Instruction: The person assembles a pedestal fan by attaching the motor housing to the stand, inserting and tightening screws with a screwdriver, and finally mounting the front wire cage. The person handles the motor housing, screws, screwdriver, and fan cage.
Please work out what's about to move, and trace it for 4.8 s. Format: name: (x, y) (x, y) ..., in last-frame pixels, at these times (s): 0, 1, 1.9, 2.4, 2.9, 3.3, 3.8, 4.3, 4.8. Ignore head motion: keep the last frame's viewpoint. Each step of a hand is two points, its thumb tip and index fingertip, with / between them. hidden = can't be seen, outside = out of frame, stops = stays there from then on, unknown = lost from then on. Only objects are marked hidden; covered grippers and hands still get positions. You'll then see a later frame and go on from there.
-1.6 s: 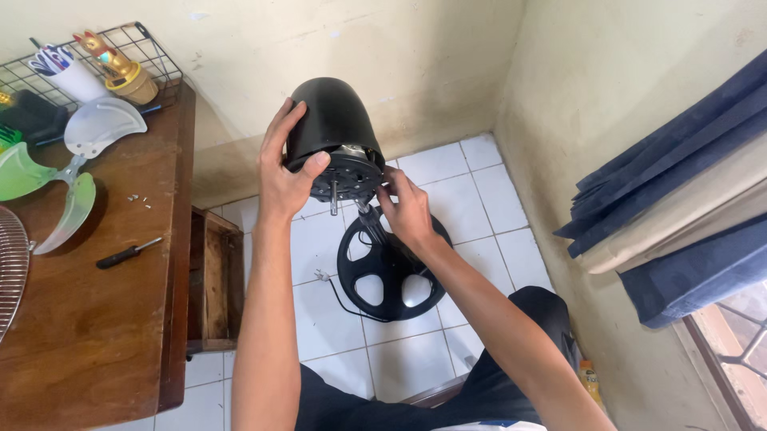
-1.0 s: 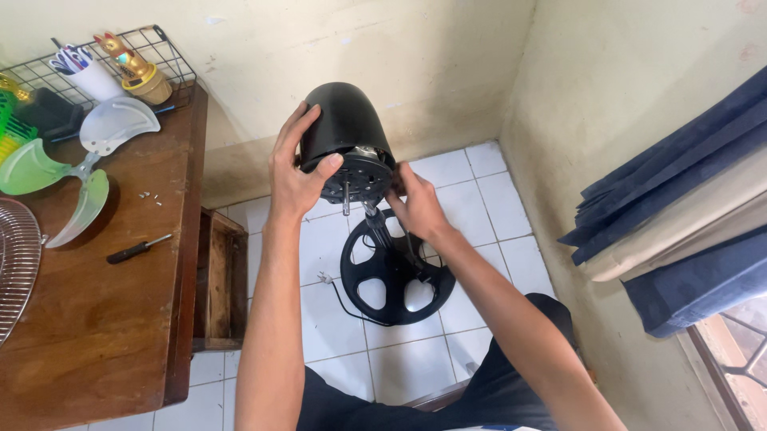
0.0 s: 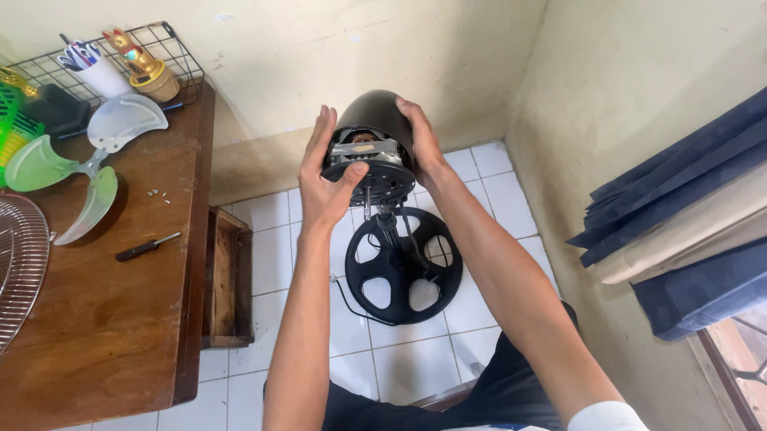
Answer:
left hand: (368, 165)/(334, 111) (390, 170)/(359, 121) (380, 160)/(356, 117) (388, 163)/(360, 119) (393, 159)/(369, 113) (388, 164)/(372, 116) (388, 159)/(367, 113) (390, 180)/(368, 127) (383, 180)/(339, 124)
right hand: (402, 102)/(383, 109) (380, 218)/(382, 197) (381, 218)/(402, 206) (357, 201)/(403, 190) (369, 193)/(401, 175) (373, 203)/(382, 191) (422, 220)/(414, 219) (368, 121)/(368, 84) (380, 122)/(374, 90)

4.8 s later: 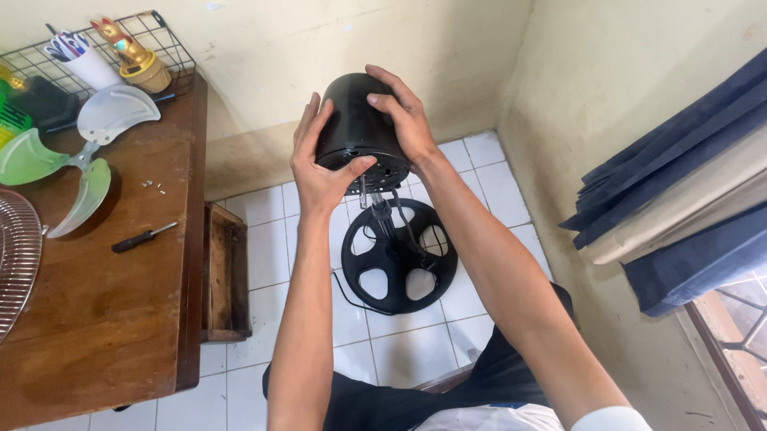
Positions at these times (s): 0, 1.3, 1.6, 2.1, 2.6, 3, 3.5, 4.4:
left hand: (377, 159)/(331, 103) (346, 170)/(315, 135) (315, 180)/(348, 166) (335, 172)/(351, 166) (328, 170)/(349, 166) (327, 173)/(348, 167) stops
right hand: (373, 101)/(366, 69) (345, 151)/(331, 94) (351, 147)/(331, 92) (353, 152)/(331, 91) (339, 164)/(324, 93) (336, 162)/(327, 92) (335, 161)/(338, 100) (342, 165)/(342, 99)

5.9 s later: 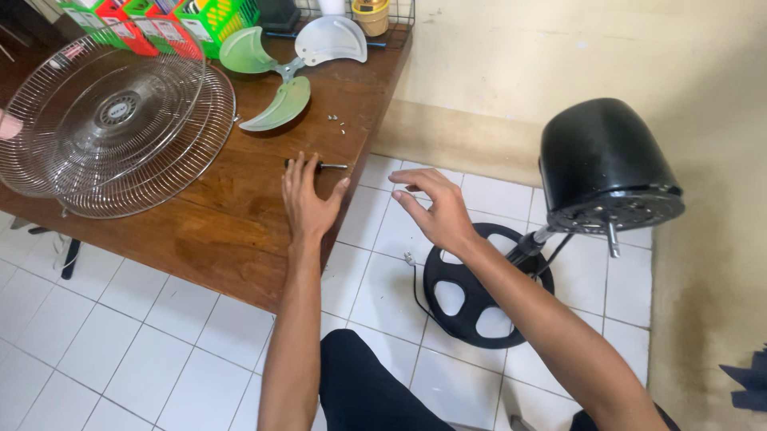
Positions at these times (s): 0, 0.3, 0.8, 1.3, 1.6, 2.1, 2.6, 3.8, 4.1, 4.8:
small silver screw: (343, 132) (343, 132) (346, 130) (348, 130) (366, 144) (428, 212) (560, 302) (579, 327) (566, 316) (575, 312)
left hand: (348, 180)/(314, 153) (360, 186)/(327, 152) (364, 185)/(330, 157) (367, 185)/(332, 157) (363, 186)/(328, 153) (353, 186)/(320, 155) (404, 205)/(395, 197) (588, 330)/(578, 326) (556, 312)/(555, 306) (537, 207)/(550, 202)
right hand: (397, 194)/(393, 177) (368, 145)/(365, 136) (347, 135)/(348, 125) (349, 135)/(352, 133) (369, 145)/(370, 144) (439, 214)/(440, 214) (566, 310)/(572, 296) (582, 333)/(571, 329) (576, 325)/(567, 319) (583, 320)/(573, 317)

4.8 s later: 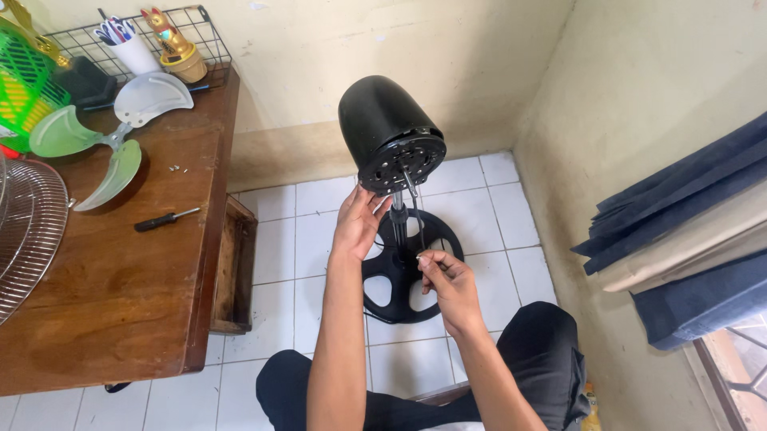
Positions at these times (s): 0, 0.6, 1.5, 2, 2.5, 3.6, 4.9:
small silver screw: (418, 256) (404, 204) (391, 200) stops
left hand: (363, 184)/(375, 176) (373, 196)/(381, 184) stops
right hand: (423, 260)/(418, 261) (405, 207)/(407, 205) (396, 204)/(398, 199) (395, 203)/(398, 199) (395, 202)/(398, 199) (394, 203)/(396, 197) (393, 197)/(387, 203)

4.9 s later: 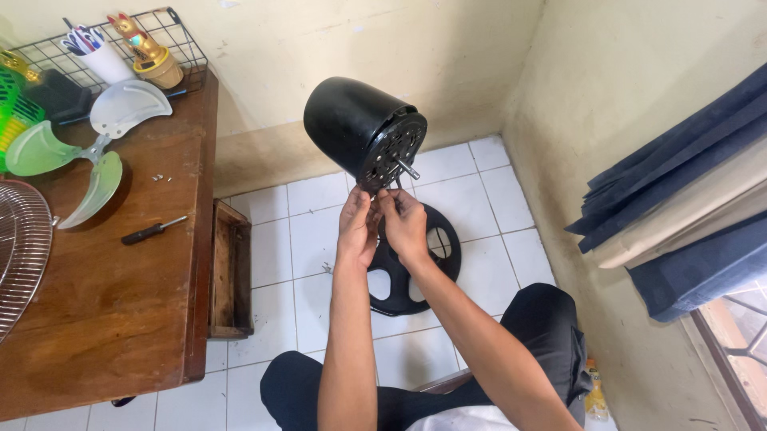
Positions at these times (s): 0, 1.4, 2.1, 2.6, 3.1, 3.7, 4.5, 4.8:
black-handled screwdriver: (152, 230) (152, 230) (152, 230) (152, 230) (152, 230) (153, 234) (213, 259) (295, 255)
left hand: (364, 191)/(372, 184) (365, 192)/(371, 184) (343, 246)/(313, 221) (236, 252)/(194, 234) (176, 258)/(138, 253) (179, 261)/(152, 257) (219, 263)/(207, 252) (301, 268)/(308, 255)
right hand: (383, 192)/(377, 199) (385, 198)/(388, 193) (358, 253)/(364, 223) (263, 266)/(257, 232) (163, 252)/(152, 233) (156, 240)/(152, 226) (217, 260)/(196, 248) (311, 261)/(312, 234)

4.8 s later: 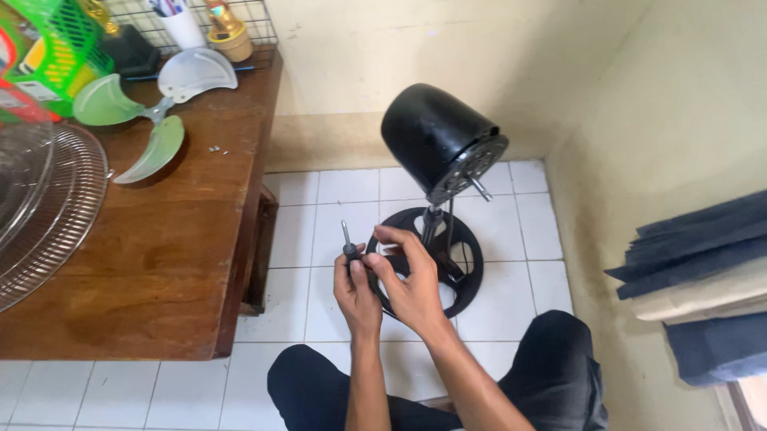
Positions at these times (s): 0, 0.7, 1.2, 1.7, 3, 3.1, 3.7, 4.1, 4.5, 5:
black-handled screwdriver: (349, 245) (447, 239) (460, 238) (455, 231) (474, 229) stops
left hand: (355, 261)/(362, 248) (439, 243)/(451, 226) (454, 223)/(453, 208) (444, 222)/(446, 207) (429, 187)/(432, 179) (430, 191)/(432, 180) (428, 193)/(435, 187) stops
right hand: (374, 256)/(379, 230) (466, 268)/(459, 259) (469, 258)/(470, 251) (470, 254)/(468, 249) (480, 232)/(477, 229) (474, 239)/(480, 233) (479, 231)/(481, 231) (475, 237)/(485, 231) (474, 229)/(480, 238) (473, 234)/(482, 230)

